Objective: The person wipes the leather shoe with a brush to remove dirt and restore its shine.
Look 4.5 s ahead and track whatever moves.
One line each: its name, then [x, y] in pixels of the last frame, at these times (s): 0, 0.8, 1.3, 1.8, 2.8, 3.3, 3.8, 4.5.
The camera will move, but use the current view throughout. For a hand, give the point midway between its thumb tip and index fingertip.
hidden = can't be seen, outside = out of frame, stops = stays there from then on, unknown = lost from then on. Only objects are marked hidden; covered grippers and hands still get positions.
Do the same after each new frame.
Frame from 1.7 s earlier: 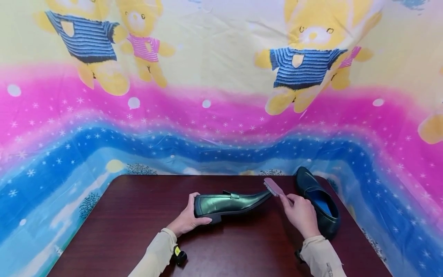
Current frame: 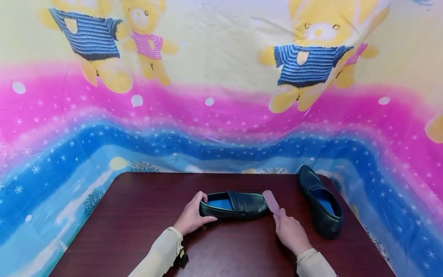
pink shoe brush: [273, 205] [254, 207] [273, 203] [257, 206] [271, 200] [262, 205] [274, 199] [248, 195]
right hand: [280, 220] [261, 221] [280, 215] [264, 219] [277, 212] [268, 216] [281, 209] [251, 197]

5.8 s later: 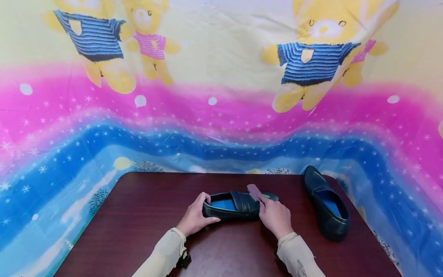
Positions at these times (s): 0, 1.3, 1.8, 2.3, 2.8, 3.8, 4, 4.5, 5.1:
pink shoe brush: [257, 195] [271, 196] [254, 196] [265, 196] [278, 195] [267, 188] [263, 191] [265, 192] [261, 195]
left hand: [216, 212] [216, 212] [216, 212] [216, 212] [216, 212] [215, 217] [217, 221] [205, 207] [212, 212]
right hand: [261, 200] [274, 202] [259, 199] [270, 201] [282, 200] [274, 195] [270, 198] [272, 198] [267, 201]

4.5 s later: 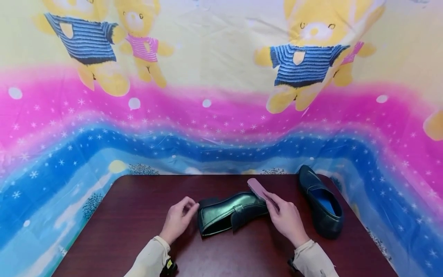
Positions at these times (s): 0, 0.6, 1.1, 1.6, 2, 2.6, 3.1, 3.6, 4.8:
dark leather loafer: [234, 212] [235, 210] [235, 209] [242, 201] [238, 199] [235, 200] stops
pink shoe brush: [261, 192] [257, 195] [255, 195] [232, 197] [216, 200] [243, 194] [217, 204] [239, 196] [238, 195]
left hand: [201, 209] [208, 213] [211, 203] [210, 195] stops
right hand: [267, 198] [263, 201] [262, 201] [239, 205] [222, 211] [247, 203] [225, 213] [244, 204] [243, 203]

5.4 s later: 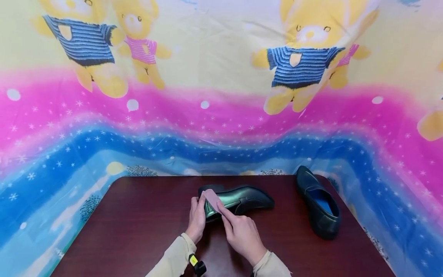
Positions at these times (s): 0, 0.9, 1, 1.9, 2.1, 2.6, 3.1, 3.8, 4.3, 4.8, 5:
pink shoe brush: [215, 202] [232, 199] [235, 198] [228, 200] [233, 199] [256, 193] [229, 198] [251, 190] [241, 194] [258, 189] [246, 190]
right hand: [222, 212] [240, 207] [243, 207] [236, 208] [241, 208] [260, 200] [237, 206] [256, 199] [247, 204] [261, 197] [252, 197]

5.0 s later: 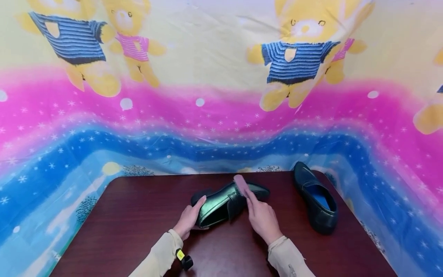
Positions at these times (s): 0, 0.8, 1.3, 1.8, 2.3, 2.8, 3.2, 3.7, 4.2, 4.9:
pink shoe brush: [243, 187] [263, 191] [237, 187] [261, 190] [238, 188] [256, 189] [253, 186] [240, 188] [264, 193] [271, 191]
right hand: [249, 195] [267, 197] [241, 195] [266, 197] [244, 194] [260, 196] [259, 193] [247, 195] [270, 200] [277, 196]

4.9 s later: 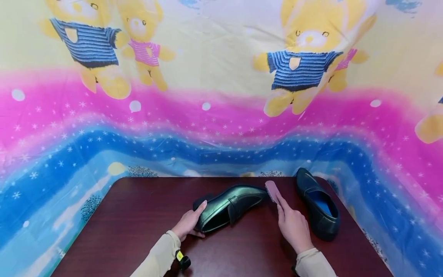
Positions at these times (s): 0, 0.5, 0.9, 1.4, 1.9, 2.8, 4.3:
dark leather loafer: [230, 206] [229, 206] [229, 205] [230, 204] [230, 202] [229, 199] [285, 198]
pink shoe brush: [274, 194] [284, 209] [281, 229] [280, 253] [285, 250] stops
left hand: [209, 212] [208, 212] [208, 210] [204, 207] [199, 203] [206, 199] [283, 223]
right hand: [280, 201] [292, 217] [291, 233] [293, 254] [285, 233] [234, 202] [290, 186]

